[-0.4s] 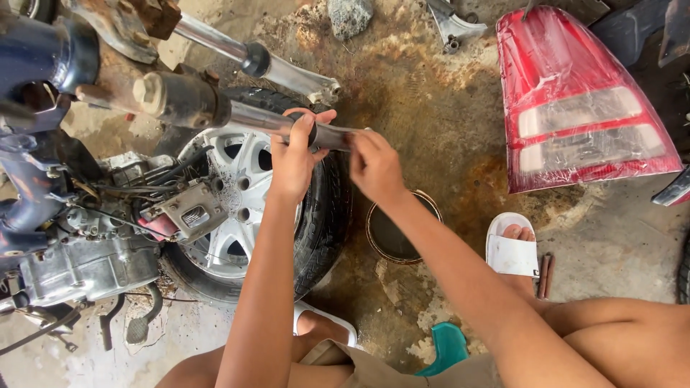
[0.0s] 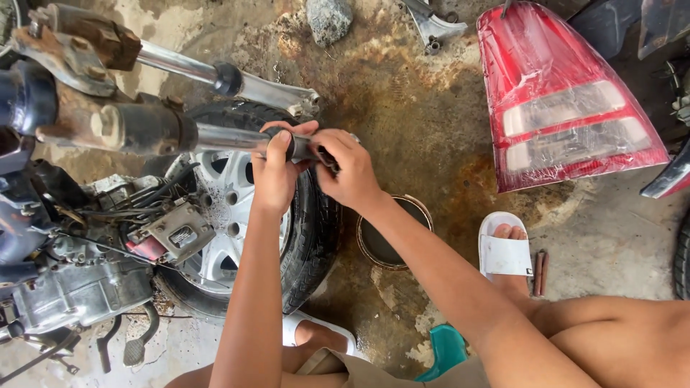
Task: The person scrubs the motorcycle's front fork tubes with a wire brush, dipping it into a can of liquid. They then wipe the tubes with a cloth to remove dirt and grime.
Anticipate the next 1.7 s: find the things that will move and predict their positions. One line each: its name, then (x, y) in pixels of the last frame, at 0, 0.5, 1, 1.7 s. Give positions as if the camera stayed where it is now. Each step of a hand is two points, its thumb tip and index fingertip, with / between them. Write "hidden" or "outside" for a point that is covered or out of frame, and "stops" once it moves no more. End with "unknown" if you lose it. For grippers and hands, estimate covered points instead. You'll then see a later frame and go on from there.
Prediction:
small dark scrubbing pad: (327, 160) (339, 156) (341, 162) (308, 166)
left hand: (286, 130)/(290, 132) (287, 134)/(295, 138) (287, 141)/(293, 143) (283, 144)/(291, 143)
right hand: (319, 159)/(309, 146) (340, 161)/(329, 153) (344, 164)/(331, 159) (314, 165)/(296, 157)

